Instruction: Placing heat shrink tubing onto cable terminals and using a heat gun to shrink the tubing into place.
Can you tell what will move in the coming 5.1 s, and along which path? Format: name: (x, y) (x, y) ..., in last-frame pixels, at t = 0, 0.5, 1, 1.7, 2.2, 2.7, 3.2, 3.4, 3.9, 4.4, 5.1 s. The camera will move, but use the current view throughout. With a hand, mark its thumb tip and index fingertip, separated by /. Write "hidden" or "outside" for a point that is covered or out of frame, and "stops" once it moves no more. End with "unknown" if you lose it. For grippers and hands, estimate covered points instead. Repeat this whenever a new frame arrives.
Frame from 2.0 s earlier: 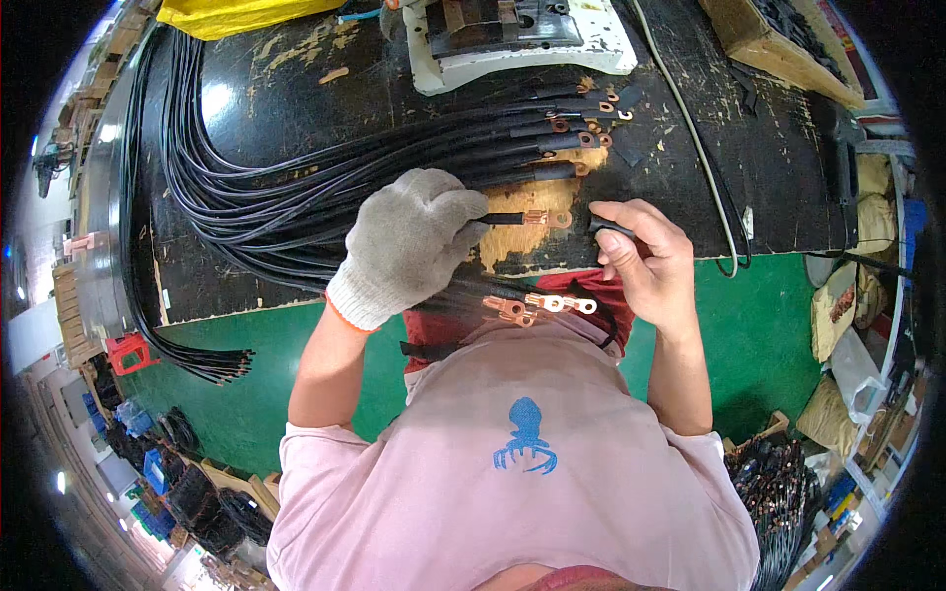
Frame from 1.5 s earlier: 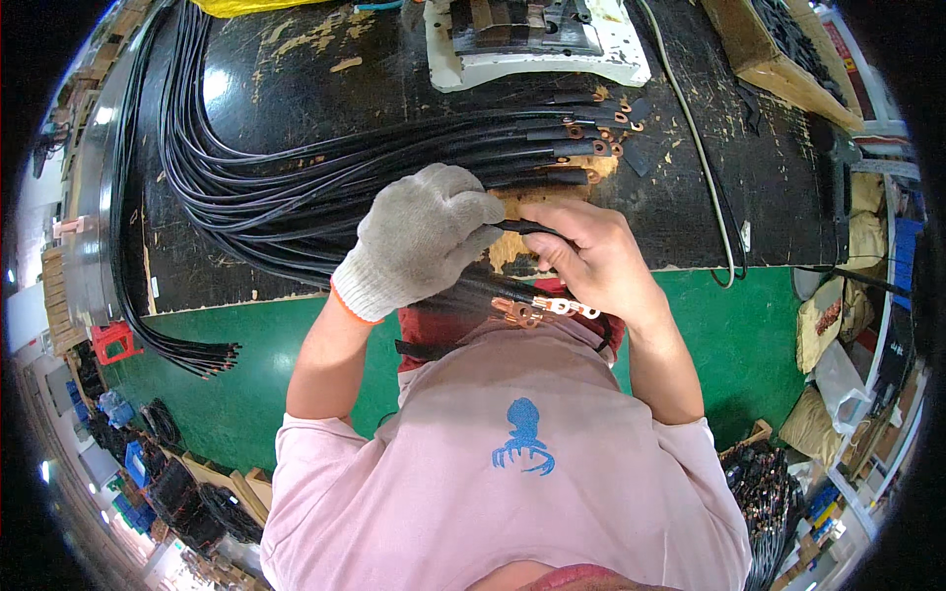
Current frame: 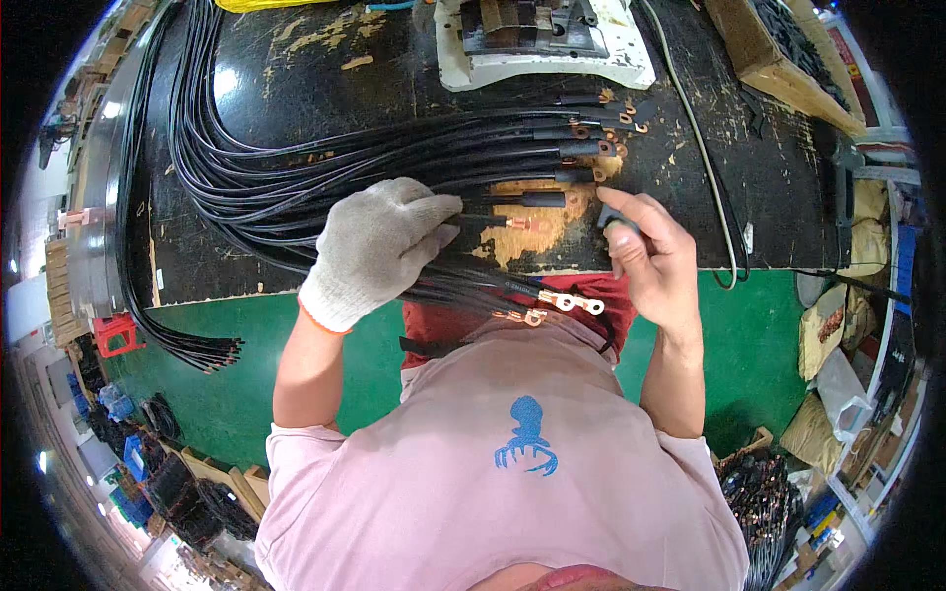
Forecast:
black heat shrink sleeve: (612, 219) (585, 218) (526, 210) (472, 129) (512, 190) stops
black heat shrink sleeve: hidden hidden hidden hidden hidden (669, 215) (610, 253) (585, 249) (588, 233) (602, 231) (593, 236)
black cable with copper lug: (476, 220) (488, 205) (479, 206) (428, 135) (479, 190) stops
black cable with copper lug: hidden hidden hidden hidden (489, 279) (518, 245) (522, 235) (521, 235) (525, 226) (533, 226) (538, 228)
left hand: (445, 232)/(452, 206) (452, 216)/(453, 191) (457, 217)/(455, 193) (412, 152)/(411, 122) (454, 267)/(461, 233) (484, 257)/(486, 233) (488, 242)/(490, 218) (496, 242)/(491, 221) (493, 239)/(493, 213) (494, 240)/(500, 209) (506, 237)/(500, 221)
right hand: (607, 229)/(601, 198) (568, 224)/(564, 195) (506, 231)/(512, 190) (739, 134)/(737, 130) (764, 126)/(767, 123) (676, 221)/(674, 192) (588, 266)/(588, 236) (565, 260)/(567, 225) (570, 241)/(565, 208) (571, 245)/(563, 212) (558, 245)/(554, 223)

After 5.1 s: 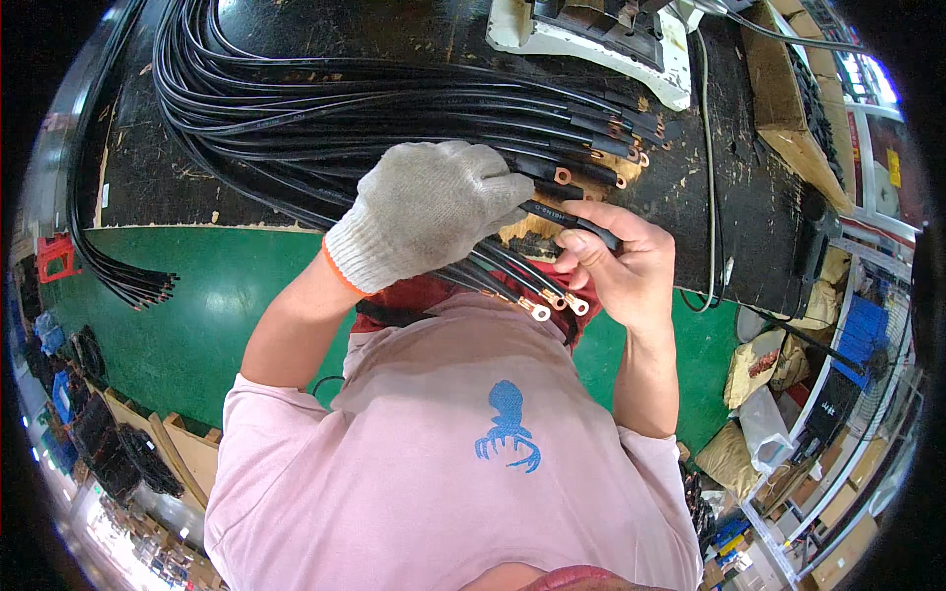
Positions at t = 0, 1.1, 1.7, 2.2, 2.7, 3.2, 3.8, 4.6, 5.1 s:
black heat shrink sleeve: (597, 233) (567, 201) (575, 203) stops
black heat shrink sleeve: hidden hidden (748, 168) (654, 278) (614, 263) (596, 247) (597, 232) stops
black heat shrink sleeve: hidden hidden hidden hidden hidden hidden hidden (719, 222) (638, 271)
black cable with copper lug: (547, 213) (519, 188) (520, 195) hidden hidden hidden hidden hidden hidden
black cable with copper lug: hidden hidden (528, 276) (555, 231) (557, 231) (547, 227) (542, 208) stops
black cable with copper lug: hidden hidden hidden hidden hidden hidden hidden (518, 269) (541, 225)
left hand: (514, 214)/(510, 195) (492, 196)/(507, 170) (499, 271)/(495, 255) (517, 227)/(530, 217) (515, 231)/(538, 214) (514, 235)/(538, 214) (505, 210)/(504, 208) (460, 250)/(474, 238) (484, 226)/(515, 205)
right hand: (565, 234)/(563, 212) (645, 195)/(656, 172) (750, 174)/(748, 159) (629, 279)/(638, 248) (586, 263)/(591, 231) (567, 258)/(588, 228) (762, 196)/(764, 186) (737, 224)/(732, 203) (625, 274)/(629, 245)

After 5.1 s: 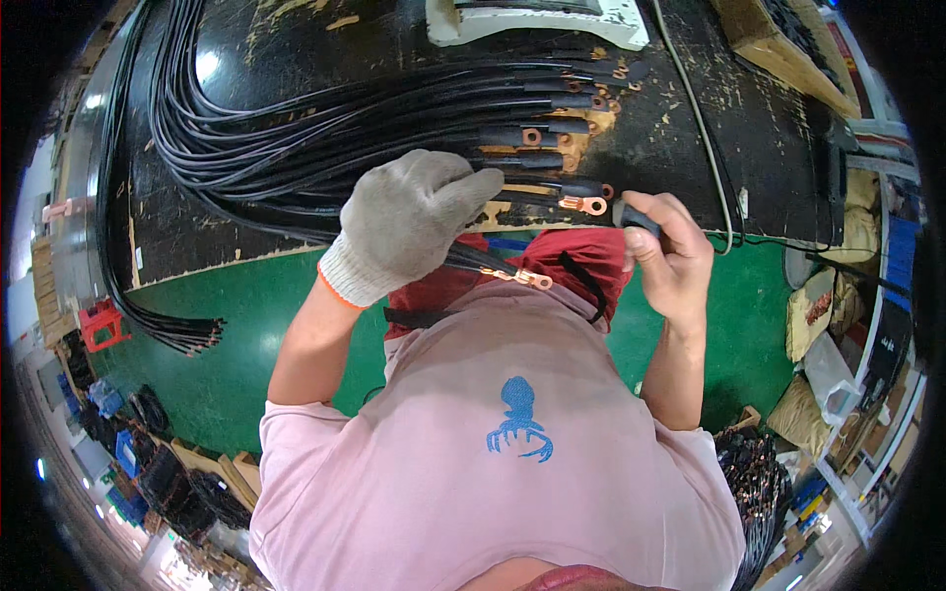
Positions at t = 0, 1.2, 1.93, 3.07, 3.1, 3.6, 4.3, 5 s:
black heat shrink sleeve: (639, 220) (565, 214) (565, 212) (563, 168) stops
black heat shrink sleeve: hidden hidden hidden hidden hidden (756, 62) (645, 210) (568, 217)
black cable with copper lug: (529, 197) (520, 201) (518, 202) (513, 165) stops
black cable with copper lug: hidden hidden hidden hidden hidden (497, 258) (510, 200) (514, 206)
left hand: (472, 209)/(494, 181) (468, 210)/(499, 180) (476, 210)/(495, 185) (449, 183)/(462, 163) (449, 185)/(462, 165) (447, 248)/(458, 228) (469, 208)/(475, 184) (466, 215)/(480, 189)
right hand: (625, 226)/(623, 196) (551, 225)/(549, 191) (536, 233)/(551, 191) (785, 91)/(790, 82) (765, 76)/(768, 62) (741, 57)/(747, 55) (626, 215)/(629, 179) (536, 230)/(535, 195)

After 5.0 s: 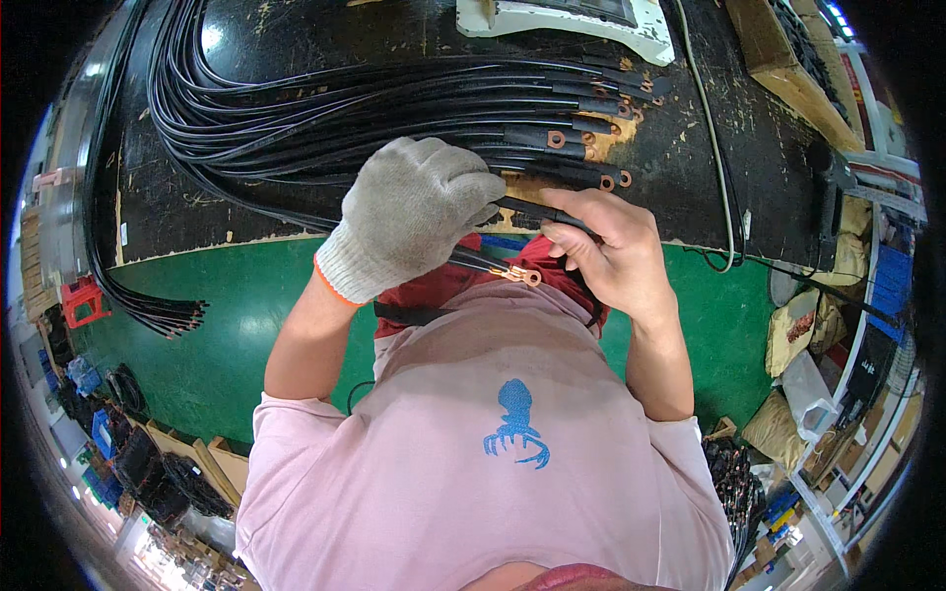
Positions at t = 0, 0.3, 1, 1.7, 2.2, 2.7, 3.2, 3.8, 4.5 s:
black heat shrink sleeve: (579, 225) (584, 218) (581, 218) (560, 211) (556, 209) (579, 209) (567, 211) (560, 197) (560, 197)
black cable with copper lug: (525, 208) (528, 207) (524, 202) (527, 197) (529, 198) (531, 197) (516, 201) (507, 192) (507, 192)
left hand: (475, 214)/(493, 188) (479, 213)/(491, 185) (476, 207)/(494, 181) (480, 203)/(496, 177) (488, 206)/(494, 182) (483, 206)/(496, 181) (482, 208)/(490, 182) (472, 214)/(483, 196) (459, 209)/(471, 186)
right hand: (547, 235)/(548, 199) (556, 238)/(566, 196) (552, 223)/(554, 182) (546, 236)/(541, 185) (557, 211)/(550, 197) (546, 224)/(551, 187) (536, 221)/(545, 193) (697, 128)/(700, 114) (651, 97)/(657, 85)

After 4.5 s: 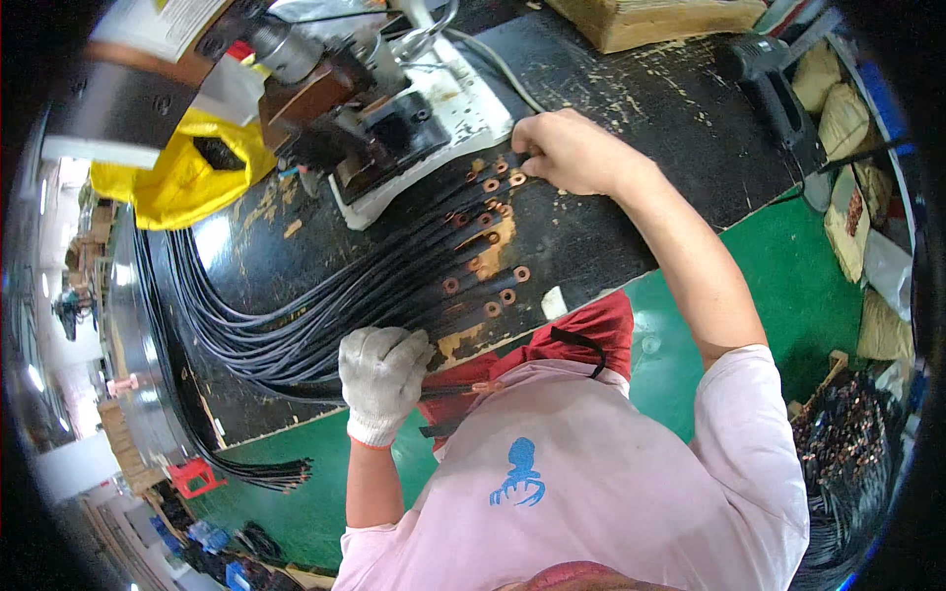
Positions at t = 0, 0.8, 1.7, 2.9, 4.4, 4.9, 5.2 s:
black heat shrink sleeve: hidden hidden hidden (581, 321) (492, 343) (471, 343) (471, 343)
black cable with copper lug: hidden hidden hidden (457, 367) (443, 358) (434, 354) (434, 354)
left hand: (425, 356)/(422, 339) (413, 353)/(421, 342) (413, 369)/(408, 354) (430, 380)/(427, 367) (427, 372)/(421, 359) (410, 370)/(406, 361) (418, 352)/(413, 348)
right hand: (528, 166)/(526, 150) (834, 79)/(830, 69) (777, 49)/(775, 41) (574, 326)/(559, 310) (489, 356)/(478, 329) (542, 286)/(544, 239) outside

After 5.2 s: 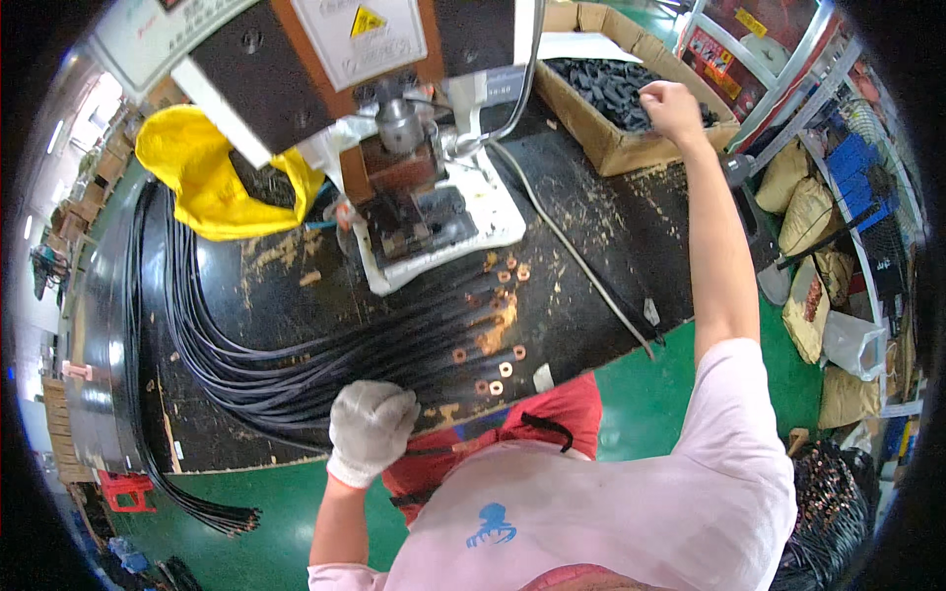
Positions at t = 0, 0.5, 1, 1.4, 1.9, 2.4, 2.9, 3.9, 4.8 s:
black heat gun: (742, 185) (742, 185) (742, 185) (742, 185) (742, 185) (742, 185) (742, 171) (692, 233) (673, 364)
black heat shrink sleeve: hidden hidden (578, 310) (505, 403) (457, 410) (462, 407) (474, 391) hidden hidden
black cable with copper lug: (432, 451) (434, 448) (431, 409) (434, 411) (432, 410) (432, 413) (430, 397) hidden hidden
left hand: (412, 407)/(409, 402) (413, 459)/(409, 442) (408, 421)/(404, 406) (414, 421)/(407, 409) (420, 421)/(411, 409) (419, 424)/(415, 411) (393, 430)/(388, 419) (486, 406)/(477, 384) (489, 398)/(489, 394)
right hand: (643, 96)/(642, 93) (616, 88)/(614, 83) (602, 301)/(584, 282) (506, 408)/(498, 387) (458, 416)/(445, 393) (477, 418)/(472, 383) (747, 196)/(761, 182) (614, 262)/(607, 239) (771, 439)/(765, 368)

